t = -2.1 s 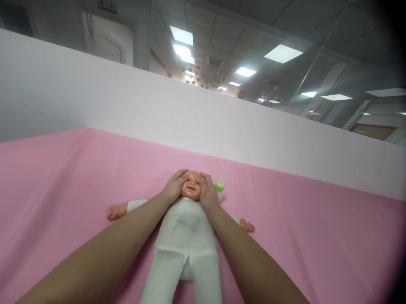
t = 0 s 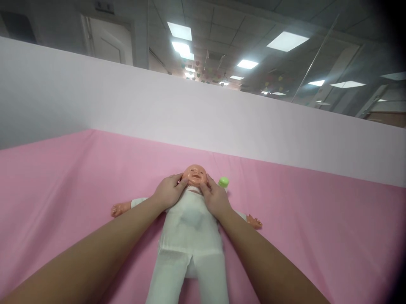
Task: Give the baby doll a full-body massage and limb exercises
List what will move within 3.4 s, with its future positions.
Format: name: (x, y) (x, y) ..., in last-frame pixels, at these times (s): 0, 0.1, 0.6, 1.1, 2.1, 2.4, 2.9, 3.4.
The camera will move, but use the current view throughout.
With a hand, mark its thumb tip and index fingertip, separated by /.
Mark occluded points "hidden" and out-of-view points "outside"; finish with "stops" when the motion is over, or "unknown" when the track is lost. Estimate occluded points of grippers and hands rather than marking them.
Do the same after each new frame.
left hand: (188, 177)/(191, 179) (186, 175)/(190, 177) (192, 183)/(189, 180) (188, 178)/(189, 179) (187, 177)/(189, 178) (190, 179)/(189, 180) (189, 178)/(189, 180) (194, 184)/(190, 180)
right hand: (202, 182)/(205, 173) (203, 181)/(204, 173) (194, 187)/(202, 175) (202, 181)/(204, 174) (205, 180)/(203, 175) (198, 183)/(203, 175) (204, 180)/(204, 174) (196, 185)/(204, 175)

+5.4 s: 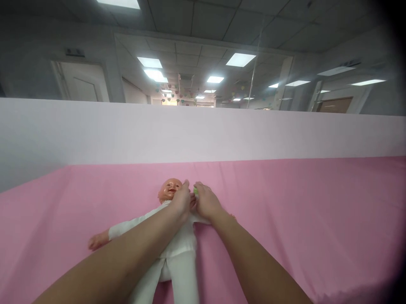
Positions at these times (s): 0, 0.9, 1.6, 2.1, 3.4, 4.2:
right hand: (197, 201)/(193, 185) (163, 238)/(161, 194) (153, 244)/(162, 201) (146, 271)/(151, 214) (160, 238)/(165, 201) (156, 241)/(161, 201)

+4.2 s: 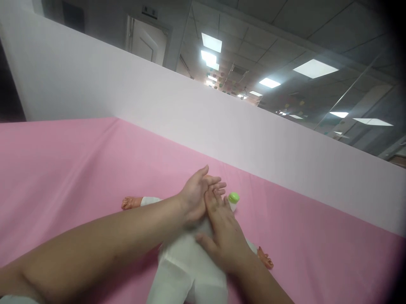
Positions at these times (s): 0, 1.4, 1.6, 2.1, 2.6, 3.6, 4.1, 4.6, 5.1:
baby doll in white outfit: (188, 245) (188, 245) (188, 245) (192, 233) (196, 223) (198, 226) (198, 227) (192, 224) (194, 225)
left hand: (209, 167)/(224, 180) (205, 168)/(224, 182) (213, 178)/(228, 194) (218, 186)/(220, 190) (213, 184)/(214, 185) (199, 222)/(210, 212) (203, 250)/(219, 220) (197, 204)/(201, 192) (197, 204)/(200, 193)
right hand: (195, 234)/(208, 193) (185, 260)/(199, 204) (189, 244)/(205, 197) (203, 219)/(206, 192) (207, 220)/(205, 199) (217, 216)/(212, 197) (218, 219)/(211, 199) (201, 271)/(194, 233) (203, 241)/(201, 208)

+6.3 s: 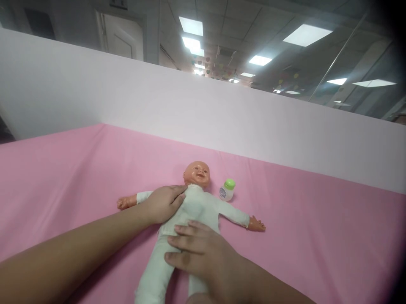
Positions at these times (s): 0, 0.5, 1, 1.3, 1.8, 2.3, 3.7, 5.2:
left hand: (186, 195)/(193, 187) (187, 200)/(192, 188) (200, 268)/(223, 247) (191, 216)/(198, 193) (186, 199)/(192, 189) (170, 208)/(175, 192) (145, 182)/(144, 179) (143, 183)/(144, 178)
right hand: outside/(167, 258) (209, 211)/(204, 192) (217, 212)/(204, 194) (216, 212)/(206, 194) (189, 257)/(183, 215) (215, 227)/(215, 202) (257, 209)/(257, 204) (254, 207)/(253, 203)

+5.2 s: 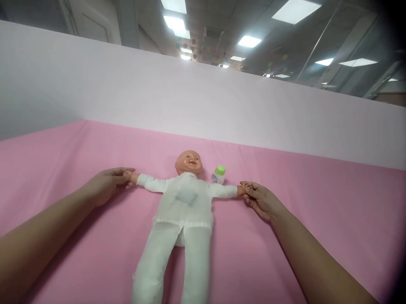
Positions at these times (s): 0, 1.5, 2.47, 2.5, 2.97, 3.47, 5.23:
left hand: (133, 175)/(134, 170) (133, 170)/(136, 172) (132, 170)/(135, 171) (132, 170)/(135, 171) (134, 176)/(135, 171) (134, 173)/(135, 173) (156, 181)/(155, 174)
right hand: (243, 186)/(242, 183) (246, 185)/(244, 193) (246, 181)/(242, 187) (246, 181)/(241, 186) (245, 191)/(242, 179) (247, 181)/(240, 184) (231, 183)/(235, 176)

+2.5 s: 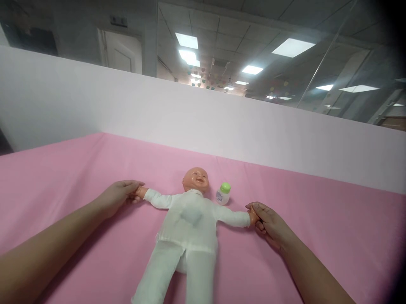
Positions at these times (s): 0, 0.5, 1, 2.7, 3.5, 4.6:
left hand: (142, 183)/(145, 184) (144, 188)/(145, 184) (143, 186)/(144, 186) (165, 195)/(164, 188) (162, 189)/(159, 190) (169, 197)/(171, 186)
right hand: (253, 202)/(248, 207) (252, 213)/(249, 200) (254, 202)/(247, 205) (238, 203)/(242, 195) unknown

